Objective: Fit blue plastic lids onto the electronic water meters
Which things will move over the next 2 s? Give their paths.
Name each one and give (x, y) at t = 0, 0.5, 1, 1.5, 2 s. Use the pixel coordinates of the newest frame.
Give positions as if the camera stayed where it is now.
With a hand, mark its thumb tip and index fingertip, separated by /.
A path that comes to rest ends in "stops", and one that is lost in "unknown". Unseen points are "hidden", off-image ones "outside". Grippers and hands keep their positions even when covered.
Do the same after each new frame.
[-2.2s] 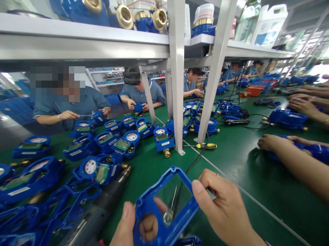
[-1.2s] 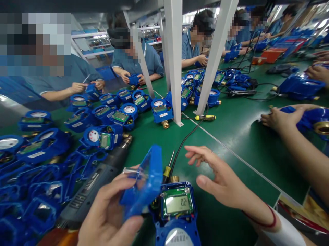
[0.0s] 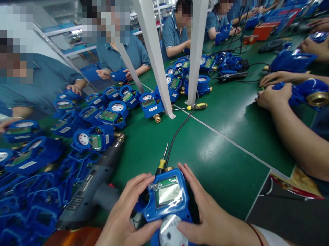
blue plastic lid with window: (166, 195) (165, 195) (164, 194) (160, 192) (157, 193)
blue electronic water meter: (171, 215) (172, 211) (172, 208) (170, 209) (168, 211)
left hand: (156, 212)/(152, 180) (159, 210)/(159, 175) (156, 212)/(164, 177) (156, 212)/(170, 186) (152, 211)/(165, 187)
right hand: (178, 232)/(181, 168) (176, 238)/(182, 167) (174, 236)/(180, 168) (172, 236)/(180, 167) (169, 235)/(178, 167)

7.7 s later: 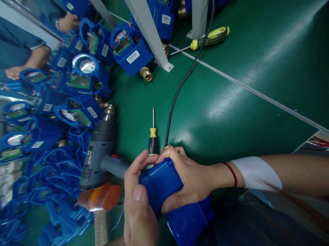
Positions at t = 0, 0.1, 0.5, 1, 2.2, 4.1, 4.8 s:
blue plastic lid with window: (149, 193) (149, 191) (152, 202) (155, 241) outside (164, 243) (151, 231)
blue electronic water meter: (175, 200) (177, 199) (177, 220) (175, 226) (168, 214) (175, 208) (163, 208)
left hand: (135, 178)/(143, 156) (117, 168)/(141, 149) (151, 172)/(177, 153) (138, 204)/(155, 179) outside/(145, 200) outside/(142, 199) (101, 218)/(142, 176)
right hand: (162, 221)/(158, 161) (164, 215)/(160, 158) (167, 216)/(176, 160) outside/(159, 187) outside/(160, 198) (177, 243)/(171, 190) (162, 239)/(155, 182)

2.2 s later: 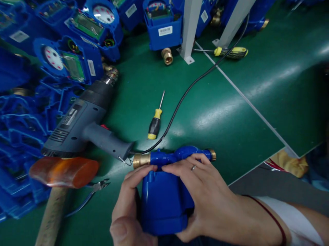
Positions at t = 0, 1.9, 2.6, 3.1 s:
blue plastic lid with window: (163, 223) (161, 218) (155, 200) (166, 137)
blue electronic water meter: (172, 188) (174, 187) (171, 180) (179, 166)
left hand: (111, 219)/(147, 173) (127, 219)/(147, 169) (107, 172)/(147, 148) (139, 157)/(154, 140)
right hand: (172, 233)/(163, 173) (172, 220)/(172, 169) (163, 211)/(162, 156) (189, 130)/(170, 136)

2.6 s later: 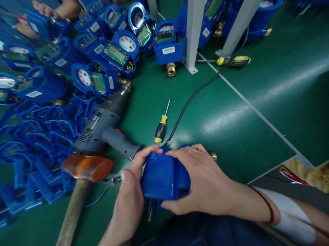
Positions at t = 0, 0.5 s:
blue plastic lid with window: (158, 193) (169, 140)
blue electronic water meter: (172, 178) (180, 166)
left hand: (123, 166)/(153, 149) (146, 156)/(160, 143)
right hand: (165, 205)/(166, 157) (188, 135)/(173, 140)

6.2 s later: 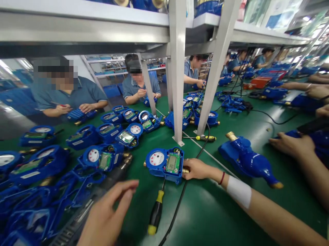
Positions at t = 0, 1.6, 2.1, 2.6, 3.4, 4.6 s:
blue electronic water meter: (166, 164) (170, 189) outside outside outside outside
right hand: (181, 175)/(182, 169) (194, 207)/(176, 162) outside/(167, 245) outside outside outside

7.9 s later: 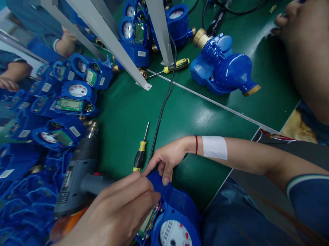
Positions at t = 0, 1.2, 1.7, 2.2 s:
blue electronic water meter: (167, 219) (164, 221) (155, 226) (155, 229)
left hand: (151, 203)/(161, 206) (135, 201)/(152, 187) unknown
right hand: (166, 189)/(135, 179) (167, 188)/(138, 180) (164, 193)/(136, 179) (157, 201)/(138, 181)

